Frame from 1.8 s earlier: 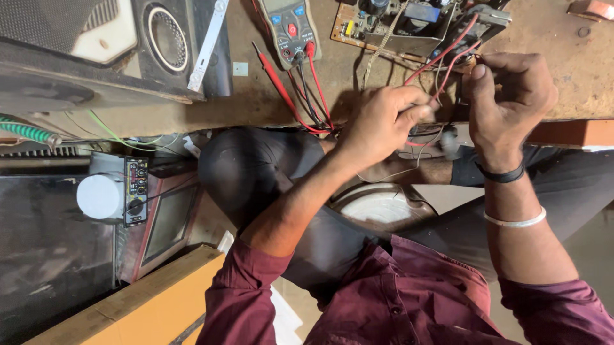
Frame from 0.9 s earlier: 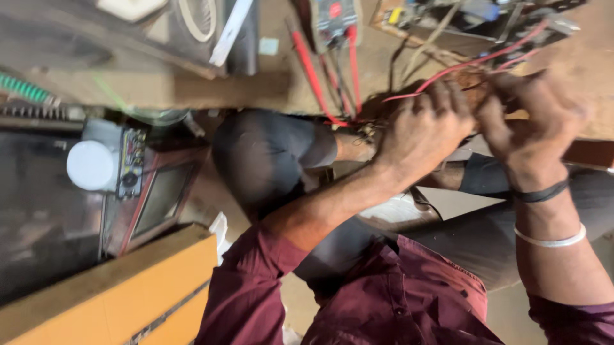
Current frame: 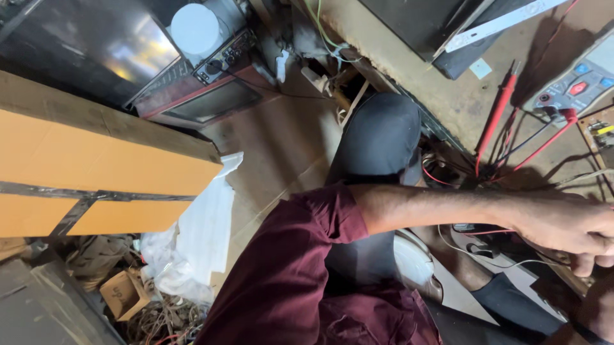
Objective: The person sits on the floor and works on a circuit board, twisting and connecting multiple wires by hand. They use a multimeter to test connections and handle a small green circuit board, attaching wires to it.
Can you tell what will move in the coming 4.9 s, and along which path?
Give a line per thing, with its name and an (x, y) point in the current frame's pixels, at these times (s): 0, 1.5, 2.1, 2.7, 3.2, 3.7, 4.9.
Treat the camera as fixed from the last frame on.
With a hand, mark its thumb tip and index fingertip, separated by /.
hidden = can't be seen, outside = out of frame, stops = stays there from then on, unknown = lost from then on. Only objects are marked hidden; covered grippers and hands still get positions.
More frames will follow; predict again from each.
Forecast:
left hand: (613, 255)/(605, 255) outside outside outside outside outside (604, 251)/(613, 239)
right hand: (577, 241)/(600, 229) outside outside outside outside outside outside

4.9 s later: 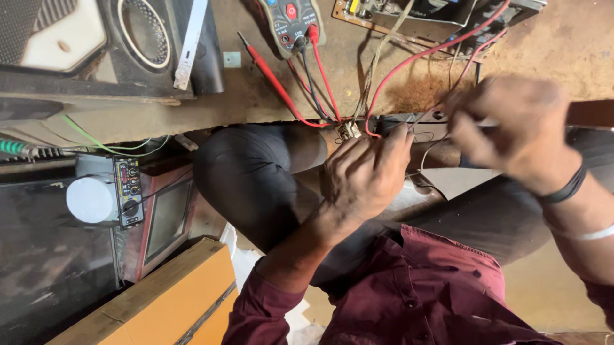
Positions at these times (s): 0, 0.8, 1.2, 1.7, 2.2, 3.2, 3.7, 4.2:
red insulated wire: (451, 91) (445, 99) (450, 95) (453, 92) (457, 93) (460, 98) (456, 104) (454, 106)
small red-handled tool: hidden hidden hidden (510, 89) (475, 124) hidden hidden hidden
left hand: (409, 138)/(403, 125) (411, 139)/(405, 125) (407, 134)/(407, 125) (409, 134)/(411, 124) (406, 135)/(409, 121) (402, 149)/(409, 130) stops
right hand: (453, 112)/(457, 112) (454, 105)/(451, 101) (450, 105)/(447, 103) (511, 70)/(513, 74) (472, 104)/(469, 106) (453, 116)/(450, 116) (445, 137)/(444, 133) (448, 125)/(448, 127)

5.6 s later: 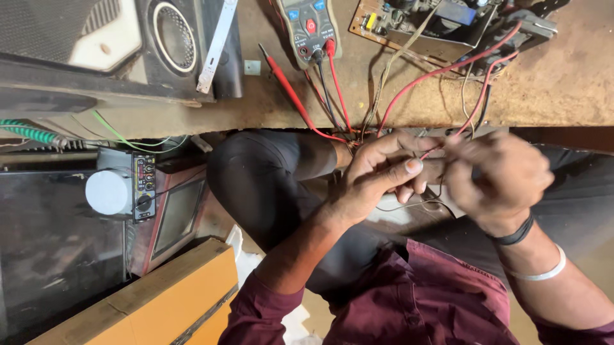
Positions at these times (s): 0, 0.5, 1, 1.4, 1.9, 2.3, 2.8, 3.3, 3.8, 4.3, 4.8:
red insulated wire: (467, 123) (468, 119) (472, 121) (471, 129) (469, 134) (461, 132) (449, 132) (476, 144) (502, 156) (455, 129) (448, 125)
left hand: (417, 161)/(435, 147) (419, 165)/(437, 146) (426, 176)/(442, 146) (425, 175)/(428, 165) (426, 183)/(447, 153) (423, 167)/(426, 152) (414, 165)/(413, 158) (476, 180)/(480, 174) (478, 172)/(506, 183) (415, 171)/(426, 153) (403, 159)/(402, 135)
right hand: (468, 139)/(462, 134) (466, 140)/(464, 133) (460, 148)/(456, 139) (470, 166)/(467, 163) (465, 179)/(463, 174) (450, 170)/(447, 164) (445, 152)/(446, 146) (459, 171)/(461, 163) (519, 132)/(515, 121) (487, 116)/(490, 95) (432, 165)/(437, 151)

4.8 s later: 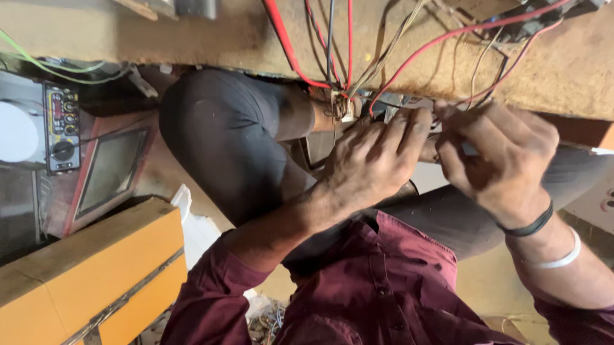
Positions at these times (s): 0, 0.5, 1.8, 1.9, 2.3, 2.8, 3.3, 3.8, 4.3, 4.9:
red insulated wire: (475, 97) (479, 92) (465, 99) (476, 103) (482, 108) (482, 115) (486, 110) (473, 115) (477, 113) (507, 100)
left hand: (417, 130)/(425, 101) (412, 135)/(428, 106) (438, 145)/(448, 120) (440, 161)/(456, 135) (431, 164)/(448, 141) (430, 151)/(450, 133) (425, 150)/(447, 132) (423, 147)/(446, 128) (427, 152)/(451, 129) (433, 148)/(449, 130)
right hand: (444, 141)/(453, 126) (467, 122)/(464, 120) (484, 90)/(484, 84) (496, 81)/(496, 74) (506, 104)/(504, 84) (501, 115)/(498, 96) (504, 108)/(505, 89) (501, 111)/(493, 95) (504, 120)/(490, 106) (497, 115)/(496, 103)

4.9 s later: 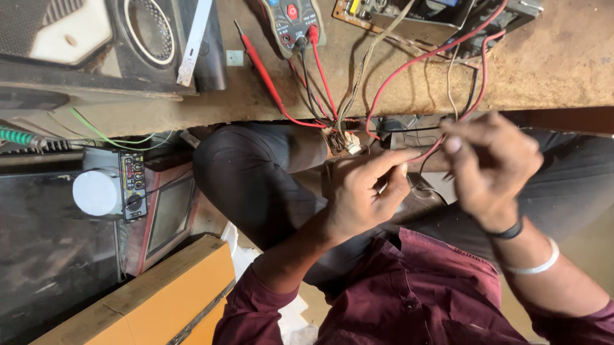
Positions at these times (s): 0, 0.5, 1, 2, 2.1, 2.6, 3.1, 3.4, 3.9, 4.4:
red insulated wire: (460, 119) (467, 113) (468, 109) (457, 119) (459, 112) (468, 117) (473, 134) (486, 131) (460, 131) (470, 122)
small red-handled tool: hidden hidden hidden hidden hidden hidden (483, 157) (496, 149) (458, 164) (447, 172)
left hand: (403, 168)/(413, 151) (408, 168)/(417, 152) (406, 168)/(416, 153) (401, 164)/(407, 147) (399, 165)/(409, 146) (403, 160)/(414, 152) (413, 172)/(435, 180) (409, 180)/(438, 175) (394, 149)/(411, 159) (401, 167)/(405, 151)
right hand: (458, 132)/(455, 121) (459, 137)/(454, 126) (456, 139)/(449, 127) (427, 158)/(423, 144) (437, 142)/(436, 131) (504, 121)/(508, 115) (490, 119)/(480, 119) (505, 118)/(500, 115) (457, 128)/(457, 129) (445, 143)/(441, 139)

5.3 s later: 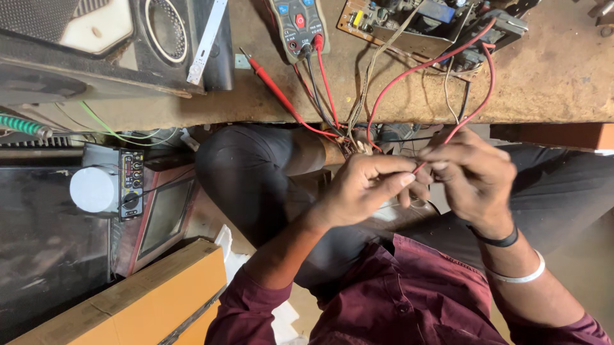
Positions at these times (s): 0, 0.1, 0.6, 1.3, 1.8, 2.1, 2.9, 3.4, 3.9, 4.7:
red insulated wire: (463, 123) (459, 121) (452, 125) (448, 121) (449, 122) (450, 122) (447, 120) (449, 117) (500, 126) (541, 116)
left hand: (410, 179)/(426, 176) (409, 175)/(414, 158) (399, 169)/(401, 153) (400, 173)/(403, 156) (404, 172)/(402, 159) (402, 173)/(405, 153) (403, 171)/(407, 153) (403, 163)/(406, 150) (407, 172)/(418, 168) (398, 175)/(392, 139)
right hand: (435, 148)/(434, 142) (483, 131)/(496, 118) (438, 148)/(436, 144) (439, 153)/(430, 146) (436, 156)/(428, 150) (431, 156)/(427, 149) (433, 151)/(437, 147) (424, 155)/(415, 138) (536, 119)/(520, 131) (598, 105)/(590, 114)

